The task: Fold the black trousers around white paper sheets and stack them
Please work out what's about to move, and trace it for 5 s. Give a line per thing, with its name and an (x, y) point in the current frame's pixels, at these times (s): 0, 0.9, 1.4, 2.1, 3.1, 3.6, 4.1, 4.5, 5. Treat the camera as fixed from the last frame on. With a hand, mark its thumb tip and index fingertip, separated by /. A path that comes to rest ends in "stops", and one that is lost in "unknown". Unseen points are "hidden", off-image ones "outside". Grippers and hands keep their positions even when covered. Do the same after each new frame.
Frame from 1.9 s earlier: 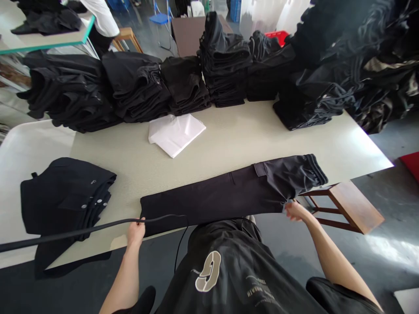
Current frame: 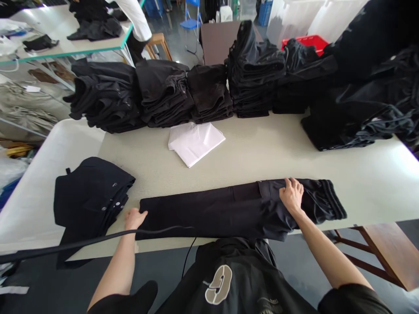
black cargo trousers: (242, 210) (238, 190) (262, 233) stops
white paper sheet: (195, 141) (195, 139) (193, 140) (192, 139) (209, 189) (215, 214) (226, 223) (233, 222) (227, 216)
right hand: (282, 188)/(283, 179) (234, 188)/(236, 186) (236, 188)/(233, 190) (249, 216)/(248, 218) (234, 188)/(225, 190) (253, 202)/(253, 195) (237, 211)/(236, 214) (263, 200)/(267, 208) (252, 203)/(254, 209)

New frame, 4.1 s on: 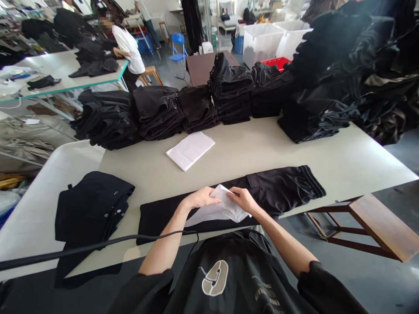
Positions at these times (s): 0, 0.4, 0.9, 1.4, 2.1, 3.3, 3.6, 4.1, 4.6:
right hand: (227, 194)/(227, 198) (247, 182)/(253, 190) (243, 192)/(246, 199) (242, 189)/(242, 188) (227, 208)/(223, 200) (247, 202)/(246, 205) (244, 202)/(245, 195) (218, 222)/(211, 217) (231, 201)/(228, 192)

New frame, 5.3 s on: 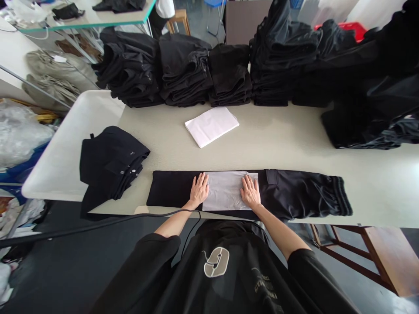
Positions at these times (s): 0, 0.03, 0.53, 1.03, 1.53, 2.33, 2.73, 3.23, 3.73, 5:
black cargo trousers: (261, 192) (261, 192) (263, 192) (266, 195) (274, 196) (277, 194) (274, 194) (274, 194) (270, 193) (277, 193)
left hand: (208, 186)/(208, 176) (207, 186)/(208, 176) (166, 186)/(158, 184) (163, 179)/(163, 180) (241, 192)/(244, 184) (220, 188)/(219, 177) (228, 193)/(228, 182) (216, 185)/(213, 175) (235, 191)/(236, 180) (251, 192)/(251, 180)
right hand: (241, 189)/(242, 178) (242, 188)/(242, 178) (247, 187)/(250, 177) (246, 190)/(250, 179) (251, 186)/(247, 177) (257, 186)/(258, 182) (238, 189)/(236, 178) (247, 188)/(246, 176) (338, 190)/(333, 185) (343, 193)/(338, 191)

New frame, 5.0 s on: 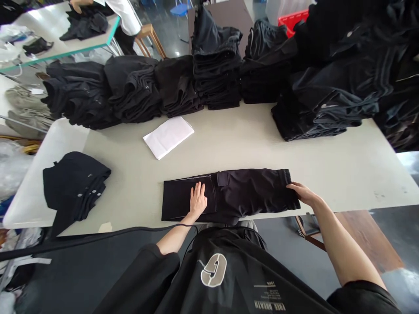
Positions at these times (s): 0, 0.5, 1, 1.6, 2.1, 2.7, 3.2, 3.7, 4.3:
black cargo trousers: (230, 194) (204, 194) (185, 201) (195, 193) (204, 192) (200, 189) (208, 186) stops
right hand: (284, 186)/(282, 185) (222, 172)/(223, 158) (210, 211)/(208, 200) (222, 217)/(219, 203) (235, 208)/(238, 200) (236, 206)/(237, 200) (247, 207)/(247, 199) (248, 203)/(247, 204) (244, 197)/(243, 201)

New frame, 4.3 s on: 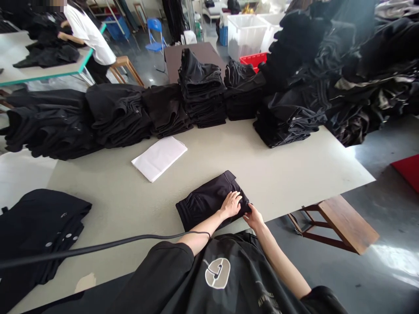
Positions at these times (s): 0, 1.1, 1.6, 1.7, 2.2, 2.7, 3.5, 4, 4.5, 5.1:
black cargo trousers: (211, 201) (213, 208) (217, 211) (216, 211) (212, 213) (253, 188) (299, 103) (294, 105) (292, 105) (276, 127)
right hand: (248, 204)/(248, 207) (236, 196)/(237, 188) (241, 193)/(241, 200) (241, 194)/(242, 201) (238, 200)/(240, 204) (275, 177)/(277, 179) (324, 93)/(323, 94) (311, 87)/(317, 86) (308, 86)/(316, 88) (276, 156)/(271, 160)

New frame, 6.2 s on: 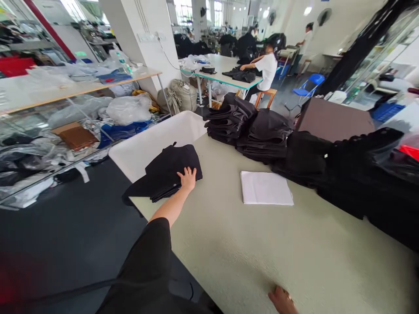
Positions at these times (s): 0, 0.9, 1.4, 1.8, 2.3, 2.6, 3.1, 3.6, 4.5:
black drawstring trousers: hidden (188, 184) (184, 184) (189, 206) (190, 231) (189, 235) (187, 234) (188, 236) (290, 278)
pile of black trousers: (170, 172) (178, 190) (196, 186) stops
left hand: (196, 179)/(196, 170) (189, 208)/(192, 200) (231, 193)/(222, 180) (214, 232)/(215, 214) (208, 254)/(212, 253) (199, 256)/(203, 252) (217, 276)/(221, 262) (214, 302)/(227, 288) (251, 271)/(251, 268)

